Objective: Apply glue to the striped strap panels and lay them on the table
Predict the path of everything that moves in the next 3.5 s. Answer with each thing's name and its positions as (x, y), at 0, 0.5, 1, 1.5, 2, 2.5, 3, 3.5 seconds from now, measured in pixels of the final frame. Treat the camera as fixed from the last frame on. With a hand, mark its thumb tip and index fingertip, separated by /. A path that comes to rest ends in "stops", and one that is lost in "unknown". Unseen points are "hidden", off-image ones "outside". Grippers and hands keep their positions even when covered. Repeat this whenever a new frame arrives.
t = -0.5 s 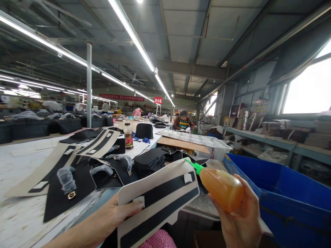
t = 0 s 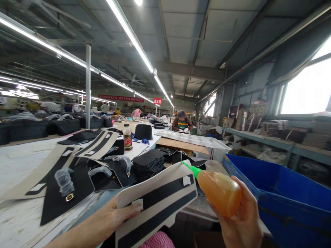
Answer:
amber glue bottle with green nozzle: (218, 191) (223, 187) (221, 191) (218, 190) (222, 187) (212, 191) (202, 193) (215, 184)
left hand: (146, 204)/(150, 196) (145, 201)/(148, 196) (143, 196)/(145, 196) (143, 196)/(145, 198) (144, 198)/(148, 194) (145, 201)/(147, 195) (141, 205)/(144, 197) (141, 204)/(144, 198)
right hand: (208, 195)/(234, 180) (212, 191)/(241, 177) (211, 195)/(236, 180) (212, 196)/(232, 180) (211, 191)/(236, 178) (206, 197)/(226, 180) (194, 202)/(217, 182) (203, 189)/(230, 174)

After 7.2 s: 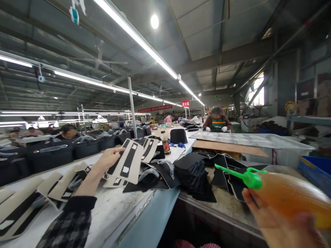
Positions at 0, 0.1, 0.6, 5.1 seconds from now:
amber glue bottle with green nozzle: (287, 196) (266, 191) (226, 186) hidden
black and cream striped panel with handle: (128, 161) (132, 155) (189, 170) (209, 200)
left hand: (127, 147)/(126, 149) (130, 146)/(130, 146) (180, 171)/(180, 162) (197, 203)/(202, 198)
right hand: (297, 202)/(270, 180) (283, 197)/(250, 176) (240, 190)/(212, 178) unknown

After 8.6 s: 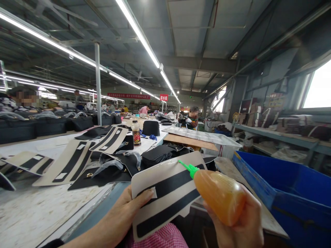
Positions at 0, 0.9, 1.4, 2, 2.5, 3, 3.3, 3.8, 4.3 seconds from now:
amber glue bottle with green nozzle: (218, 194) (223, 185) (222, 193) (228, 185) (230, 184) (234, 184) (233, 185) (230, 187) (228, 186)
left hand: (159, 188)/(160, 186) (159, 190)/(160, 186) (159, 189)/(162, 183) (157, 189)/(160, 184) (157, 189)/(161, 185) (156, 188)/(156, 187) (153, 188)/(155, 184) (154, 188)/(156, 179) (154, 186)/(157, 180)
right hand: (206, 195)/(231, 183) (206, 189)/(234, 180) (211, 194)/(237, 183) (211, 192)/(240, 182) (215, 187)/(242, 181) (218, 185)/(246, 180) (218, 187)/(246, 182) (218, 187)/(244, 181) (217, 188)/(243, 181)

